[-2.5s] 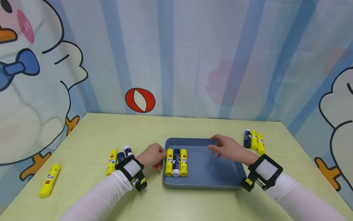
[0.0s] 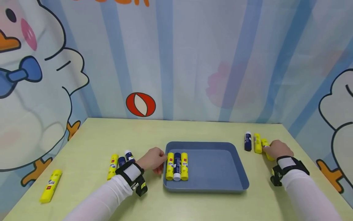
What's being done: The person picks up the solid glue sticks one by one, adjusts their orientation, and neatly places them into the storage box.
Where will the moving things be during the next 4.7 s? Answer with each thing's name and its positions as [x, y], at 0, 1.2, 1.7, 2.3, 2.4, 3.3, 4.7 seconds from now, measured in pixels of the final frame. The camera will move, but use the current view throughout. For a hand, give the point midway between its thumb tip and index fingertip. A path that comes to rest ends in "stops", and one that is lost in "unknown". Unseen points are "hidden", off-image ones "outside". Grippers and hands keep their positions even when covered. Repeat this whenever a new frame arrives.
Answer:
yellow glue stick: [268, 149] [267, 149] [268, 148] [270, 149] [270, 149] [272, 148] [225, 150]
left hand: [167, 157] [166, 157] [166, 158] [167, 157] [167, 158] [167, 157] [167, 144]
right hand: [260, 148] [260, 148] [261, 148] [262, 149] [263, 149] [265, 149] [222, 149]

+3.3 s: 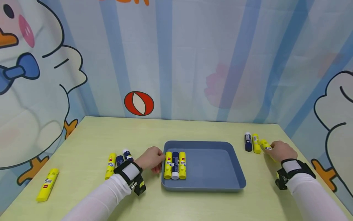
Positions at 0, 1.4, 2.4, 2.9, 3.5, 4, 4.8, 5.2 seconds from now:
yellow glue stick: [268, 148] [223, 149] [200, 162] [198, 158] [195, 146] [198, 148] [202, 153] [198, 160]
left hand: [165, 157] [165, 143] [193, 159] [188, 157] [188, 150] [190, 151] [164, 156] [164, 159]
right hand: [262, 148] [220, 149] [199, 161] [201, 155] [203, 139] [202, 140] [201, 140] [195, 146]

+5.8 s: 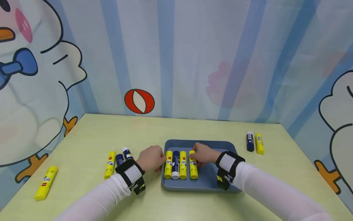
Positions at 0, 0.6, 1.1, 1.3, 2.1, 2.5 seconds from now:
right hand: [189, 151] [187, 153] [187, 152] [187, 152] [201, 137] [231, 126]

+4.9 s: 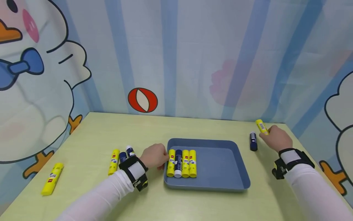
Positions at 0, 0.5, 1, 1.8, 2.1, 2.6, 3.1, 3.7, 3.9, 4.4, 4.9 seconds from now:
yellow glue stick: [263, 129] [247, 128] [220, 138] [204, 154] [203, 155] [199, 144] [203, 141] [205, 142] [209, 144] [208, 159] [204, 163]
left hand: [167, 157] [167, 156] [174, 140] [194, 149] [192, 152] [186, 149] [194, 148] [190, 150] [180, 151] [167, 153] [166, 156]
right hand: [258, 133] [243, 131] [220, 140] [207, 154] [206, 154] [211, 138] [206, 134] [207, 133] [210, 134] [206, 145] [200, 150]

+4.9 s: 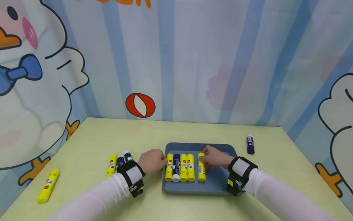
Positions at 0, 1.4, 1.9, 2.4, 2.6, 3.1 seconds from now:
right hand: [198, 154] [194, 154] [194, 154] [199, 147] [206, 141] [240, 130]

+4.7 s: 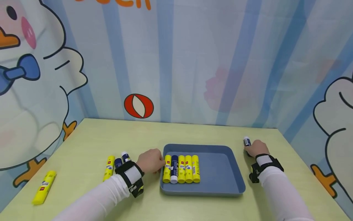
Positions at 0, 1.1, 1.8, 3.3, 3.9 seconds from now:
navy glue stick with white end: [248, 146] [232, 134] [211, 148] [201, 156] [197, 145]
left hand: [163, 162] [164, 162] [178, 140] [191, 156] [193, 151]
right hand: [243, 147] [229, 136] [211, 150] [202, 153] [204, 138]

